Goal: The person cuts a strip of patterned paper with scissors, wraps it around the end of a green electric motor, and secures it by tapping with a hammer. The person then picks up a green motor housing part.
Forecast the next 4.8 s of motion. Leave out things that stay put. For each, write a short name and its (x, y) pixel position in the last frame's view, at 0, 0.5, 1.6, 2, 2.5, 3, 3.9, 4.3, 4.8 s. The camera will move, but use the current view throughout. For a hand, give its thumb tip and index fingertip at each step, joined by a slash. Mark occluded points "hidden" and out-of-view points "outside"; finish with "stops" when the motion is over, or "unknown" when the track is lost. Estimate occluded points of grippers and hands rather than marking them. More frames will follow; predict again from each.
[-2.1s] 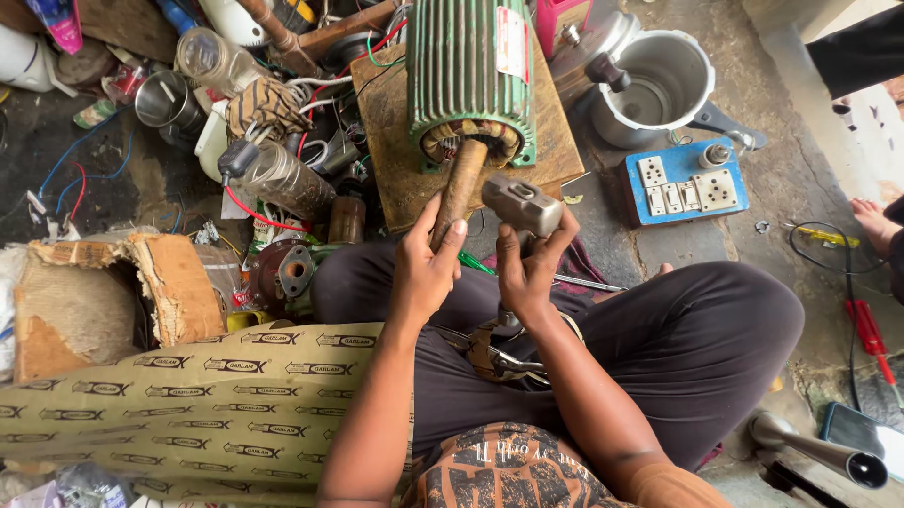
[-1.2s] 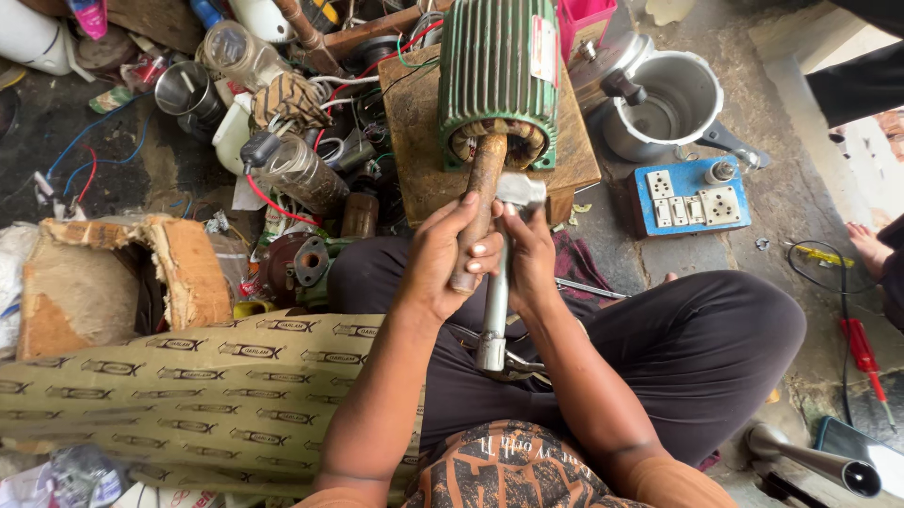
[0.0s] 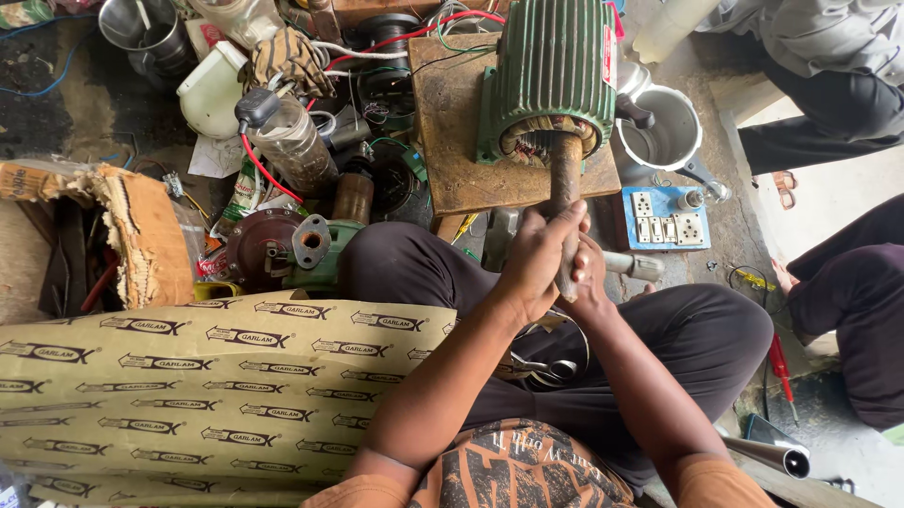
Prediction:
wooden stick: (565, 212) (563, 210) (564, 274) (534, 254) (512, 263) stops
steel hammer: (586, 258) (583, 237) (649, 261) (650, 270) stops
patterned paper strip: (517, 350) (517, 350) (517, 350) (517, 350) (599, 209) (595, 142) (582, 144) (571, 145) (567, 142)
left hand: (579, 203)/(580, 223) (567, 194)/(577, 217) (565, 292)/(551, 264) (526, 244)/(536, 245) (566, 250)/(549, 196) (537, 147)/(552, 130) (521, 164)/(517, 138) (508, 171)/(495, 177) (509, 164)/(492, 176)
right hand: (544, 258)/(549, 246) (569, 227)/(577, 218) (585, 274)/(588, 268) (588, 288)/(563, 276) (621, 227)/(634, 219) (604, 161)/(607, 158) (594, 172)/(605, 168) (605, 166)/(613, 162) (595, 168)/(606, 166)

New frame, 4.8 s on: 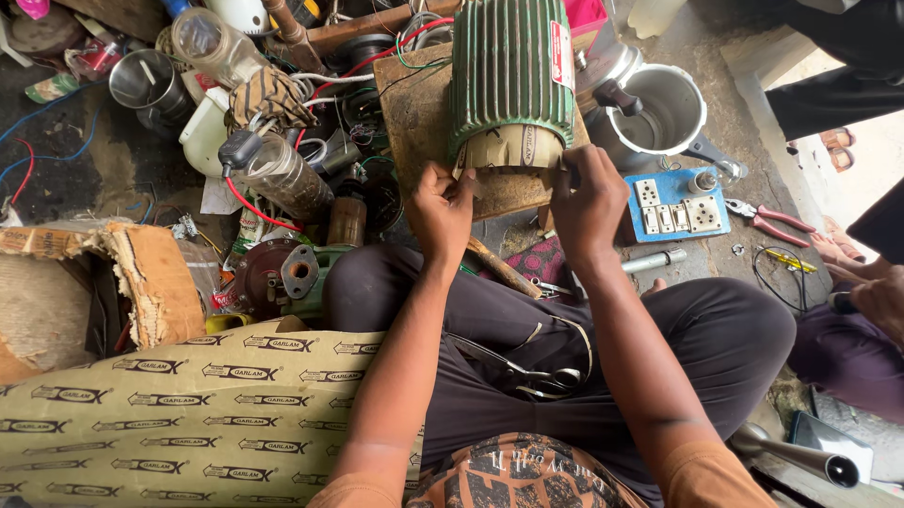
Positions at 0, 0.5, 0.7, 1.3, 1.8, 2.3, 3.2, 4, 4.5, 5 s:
patterned paper strip: (513, 147) (511, 148) (511, 146) (513, 145) (521, 147) (521, 148) (529, 138) (518, 143) stops
left hand: (472, 171)/(456, 186) (482, 187)/(462, 183) (469, 177)/(454, 177) (482, 181)/(467, 189) (501, 178)/(468, 175) (480, 161)/(465, 157) (522, 162)/(526, 135) (453, 150)/(449, 127) (482, 179)/(448, 158) (487, 164)/(451, 155)
right hand: (561, 165)/(570, 162) (547, 185)/(563, 161) (556, 180)/(565, 164) (560, 168)/(570, 168) (563, 170)/(578, 164) (563, 165)/(567, 161) (550, 144)/(551, 133) (550, 184)/(580, 140) (539, 180)/(557, 162) (542, 162)/(564, 165)

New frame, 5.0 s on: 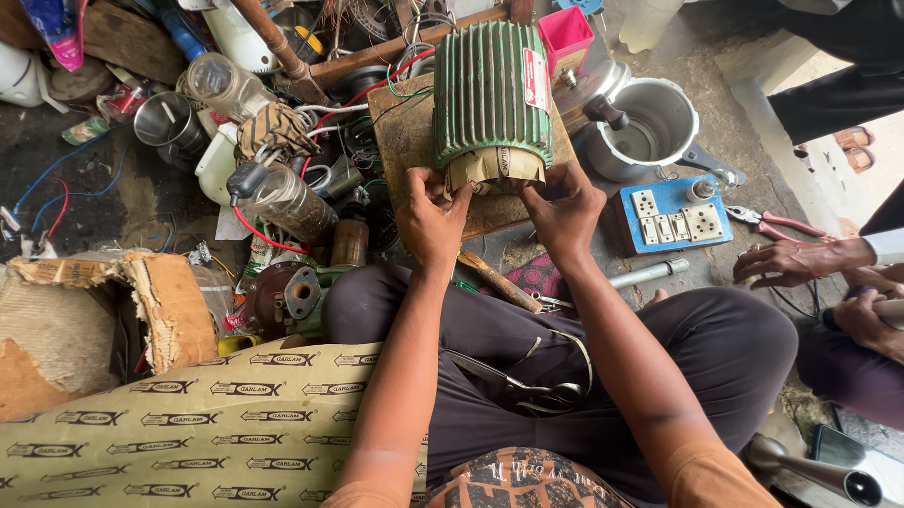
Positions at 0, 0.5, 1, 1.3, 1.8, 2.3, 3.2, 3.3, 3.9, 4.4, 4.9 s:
large patterned paper sheet: (226, 430) (226, 430) (226, 430) (226, 430) (226, 430) (226, 430) outside outside stops
green pump housing with rotor shaft: (311, 299) (311, 299) (311, 299) (311, 299) (311, 299) (311, 299) (311, 299) (311, 299) (329, 307) (336, 302) (333, 301)
left hand: (473, 185)/(437, 179) (482, 199)/(451, 189) (481, 195)/(459, 196) (482, 188)/(453, 192) (487, 192)/(448, 188) (328, 243)/(297, 240) (164, 468)/(127, 475) (195, 422)/(178, 423) (285, 339)/(310, 352) (292, 322)/(305, 338) (286, 338)/(314, 325)
right hand: (526, 181)/(547, 183) (529, 183)/(549, 183) (529, 186)/(544, 181) (522, 180)/(548, 186) (517, 198)/(549, 184) (534, 228)/(601, 211) (412, 399)/(402, 386) (388, 343)/(382, 331) (363, 295)/(368, 278) (514, 379)/(515, 368) (493, 266)/(491, 250)

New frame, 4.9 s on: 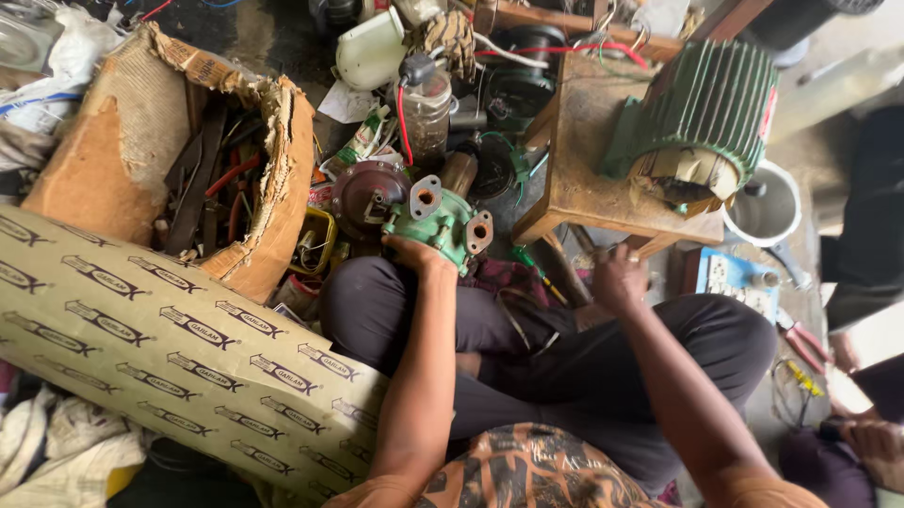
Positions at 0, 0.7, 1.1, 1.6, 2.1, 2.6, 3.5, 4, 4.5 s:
green pump housing with rotor shaft: (435, 226) (441, 231) (452, 255) (566, 400) (619, 430) (624, 383) (646, 336) (656, 322) (671, 316)
left hand: (381, 236)/(397, 238) (375, 229)/(403, 221) (386, 233)/(420, 207) (506, 352)/(557, 356) (550, 374)/(598, 376) (554, 341)/(597, 335) (561, 310)/(605, 306) (563, 304)/(609, 297) (593, 286)/(637, 282)
right hand: (598, 270)/(603, 255) (441, 184)/(449, 173) (450, 207)/(458, 191) (555, 375)/(599, 362) (625, 384)/(650, 375) (637, 331)/(660, 325) (670, 285)/(687, 272) (685, 270)/(703, 248) (687, 257)/(698, 236)

